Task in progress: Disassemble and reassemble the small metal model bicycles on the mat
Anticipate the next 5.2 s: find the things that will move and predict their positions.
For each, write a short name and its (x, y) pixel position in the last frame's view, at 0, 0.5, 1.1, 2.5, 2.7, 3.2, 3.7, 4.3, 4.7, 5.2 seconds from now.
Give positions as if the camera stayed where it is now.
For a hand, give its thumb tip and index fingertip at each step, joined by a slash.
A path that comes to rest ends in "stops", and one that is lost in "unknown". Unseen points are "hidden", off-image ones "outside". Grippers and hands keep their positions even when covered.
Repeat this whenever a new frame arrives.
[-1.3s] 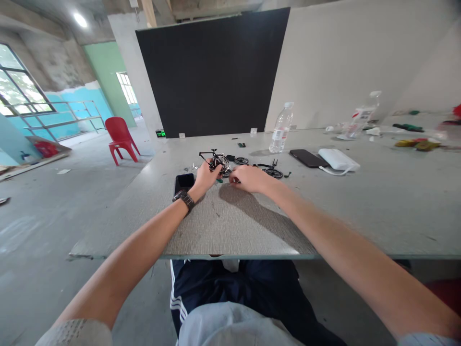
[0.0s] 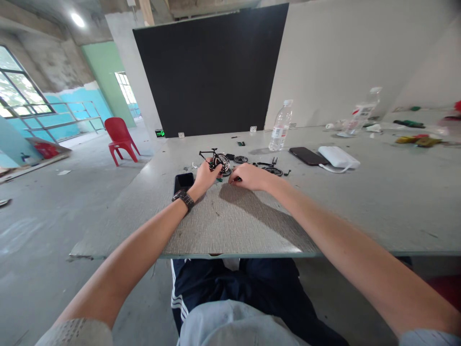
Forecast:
black model bicycle: (217, 161) (217, 162) (217, 162) (221, 164) (221, 164) (220, 163) (221, 164) (226, 170) stops
small black screwdriver: (237, 179) (237, 179) (236, 176) hidden hidden hidden (238, 155) stops
left hand: (221, 165)/(219, 163) (221, 165)/(219, 163) (221, 165)/(219, 163) (225, 170)/(225, 172) (224, 169)/(223, 172) (223, 168)/(223, 170) (225, 169)/(224, 172) (227, 169)/(230, 172) (230, 173)/(232, 175) (231, 173)/(233, 175)
right hand: (233, 182)/(229, 186) (235, 181)/(229, 185) (233, 178)/(229, 181) (236, 167)/(233, 170) (240, 167)/(231, 167) (234, 168)/(228, 165) (233, 161)/(232, 155) (231, 153)/(236, 151) (232, 155)/(229, 148) (234, 155)/(230, 149)

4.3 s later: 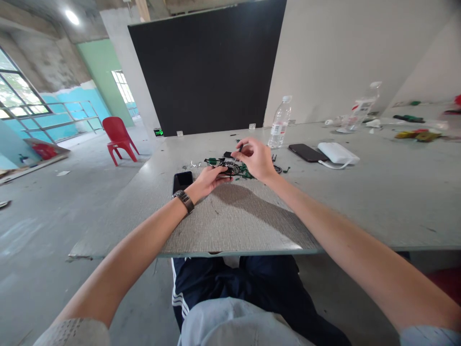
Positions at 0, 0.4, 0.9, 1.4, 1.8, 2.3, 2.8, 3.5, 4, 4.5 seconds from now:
black model bicycle: (225, 168) (225, 171) (228, 170) (228, 170) (228, 170) (228, 170) (227, 170) (222, 162) (218, 158) (217, 158)
left hand: (226, 167)/(229, 170) (229, 171)/(231, 173) (230, 171)/(232, 173) (231, 171)/(232, 172) (231, 172)/(232, 173) (231, 171)/(232, 173) (230, 171)/(230, 173) (228, 166)/(227, 165) (225, 163)/(222, 157) (226, 164)/(222, 159)
right hand: (230, 151)/(235, 148) (231, 153)/(227, 145) (232, 152)/(228, 147) (230, 155)/(230, 148) (229, 153)/(232, 151) (229, 152)/(230, 151) (229, 152)/(230, 154) (234, 145)/(236, 149) (221, 166)/(231, 163) (225, 163)/(227, 155)

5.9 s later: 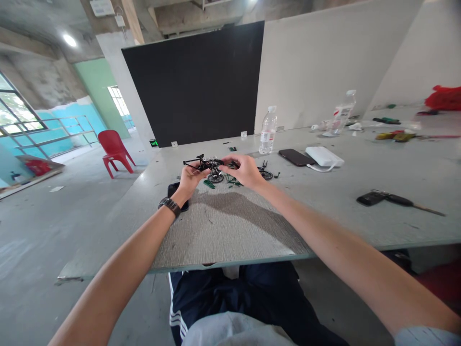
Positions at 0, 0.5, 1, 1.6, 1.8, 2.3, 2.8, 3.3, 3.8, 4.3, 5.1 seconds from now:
black model bicycle: (207, 164) (205, 165) (207, 164) (208, 162) (209, 163) (210, 162) (210, 162) (211, 163) (214, 164) (218, 166) (201, 162)
small black screwdriver: (234, 164) (233, 165) (231, 166) (230, 166) (230, 167) (231, 168) (231, 168) (231, 169) (231, 168) (240, 168) (254, 168)
left hand: (213, 170)/(210, 166) (210, 169)/(206, 157) (210, 167)/(204, 163) (207, 163)/(206, 159) (207, 162)/(205, 160) (214, 169)/(210, 158) (214, 169)/(211, 158) (214, 168)/(211, 164) (215, 170)/(214, 166) (212, 171)/(218, 161) (202, 164)/(202, 169)
right hand: (218, 167)/(220, 164) (216, 168)/(216, 164) (217, 168)/(218, 166) (218, 163)/(217, 164) (217, 165)/(218, 171) (218, 167)/(219, 171) (221, 166)/(220, 168) (220, 168)/(218, 168) (221, 166)/(223, 167) (221, 167)/(221, 166) (247, 179)/(250, 177)

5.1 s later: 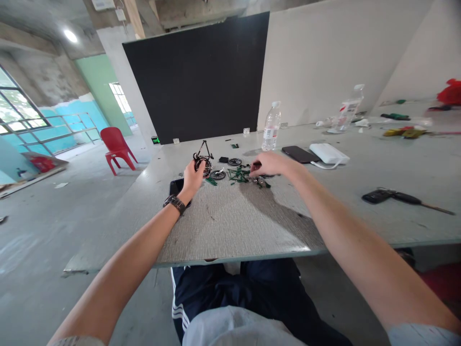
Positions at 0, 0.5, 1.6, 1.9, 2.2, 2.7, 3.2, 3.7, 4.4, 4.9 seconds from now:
black model bicycle: (203, 160) (204, 160) (203, 160) (203, 159) (204, 159) (208, 161) (216, 164) (218, 171) (218, 169) (215, 162)
small black screwdriver: (256, 165) (258, 166) (246, 171) (247, 170) (251, 166) (250, 162) (249, 158) (248, 154) (237, 162) (238, 160)
left hand: (205, 161)/(204, 167) (205, 162)/(206, 166) (204, 161)/(205, 165) (204, 161)/(205, 165) (205, 161)/(205, 165) (210, 164)/(209, 169) (217, 169)/(215, 172) (216, 175)/(222, 165) (216, 176)/(223, 168) (210, 170)/(222, 161)
right hand: (250, 176)/(252, 175) (253, 174)/(254, 174) (244, 178)/(240, 177) (245, 176)/(242, 176) (250, 169)/(247, 171) (245, 165)/(243, 166) (244, 167)/(245, 170) (240, 156)/(236, 157) (221, 167)/(225, 168) (223, 163)/(224, 166)

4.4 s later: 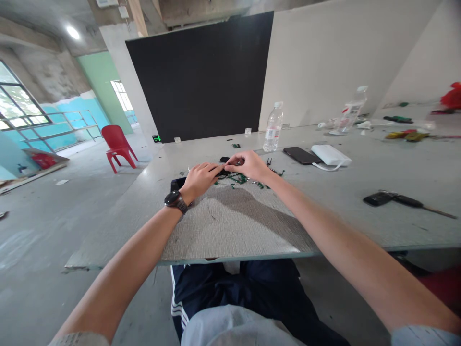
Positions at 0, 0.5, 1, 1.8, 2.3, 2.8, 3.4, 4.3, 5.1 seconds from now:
black model bicycle: (220, 168) (217, 162) (216, 159) (217, 159) (216, 160) (217, 161) (218, 164) (218, 163) (216, 169)
left hand: (218, 176)/(224, 168) (212, 169)/(224, 161) (209, 167)/(224, 158) (210, 167)/(223, 156) (209, 166)/(220, 156) (210, 167)/(222, 160) (212, 169)/(223, 164) (210, 168)/(222, 159) (222, 169)/(221, 167)

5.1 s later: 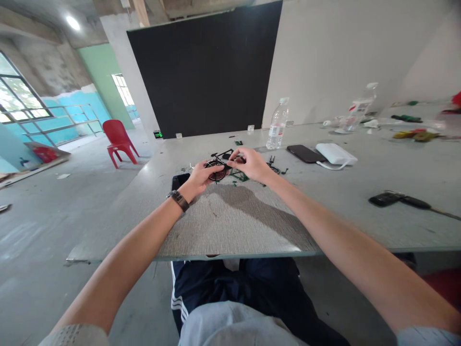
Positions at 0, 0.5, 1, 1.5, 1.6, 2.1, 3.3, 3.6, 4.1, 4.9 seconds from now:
black model bicycle: (218, 166) (218, 167) (218, 171) (214, 171) stops
small black screwdriver: (240, 159) (239, 160) (241, 161) (240, 160) (246, 155) (256, 153) (257, 165) hidden hidden hidden
left hand: (224, 166)/(223, 164) (223, 165)/(222, 165) (223, 165)/(224, 168) (224, 168)/(220, 165) (223, 166)/(217, 164) stops
right hand: (226, 161)/(231, 162) (227, 164)/(229, 162) (226, 166)/(228, 164) (227, 164)/(225, 163) (233, 157)/(234, 159) (246, 154)/(247, 162) (257, 170)/(255, 170) (260, 156)/(257, 157) (252, 158)/(251, 159) (244, 159)/(247, 162)

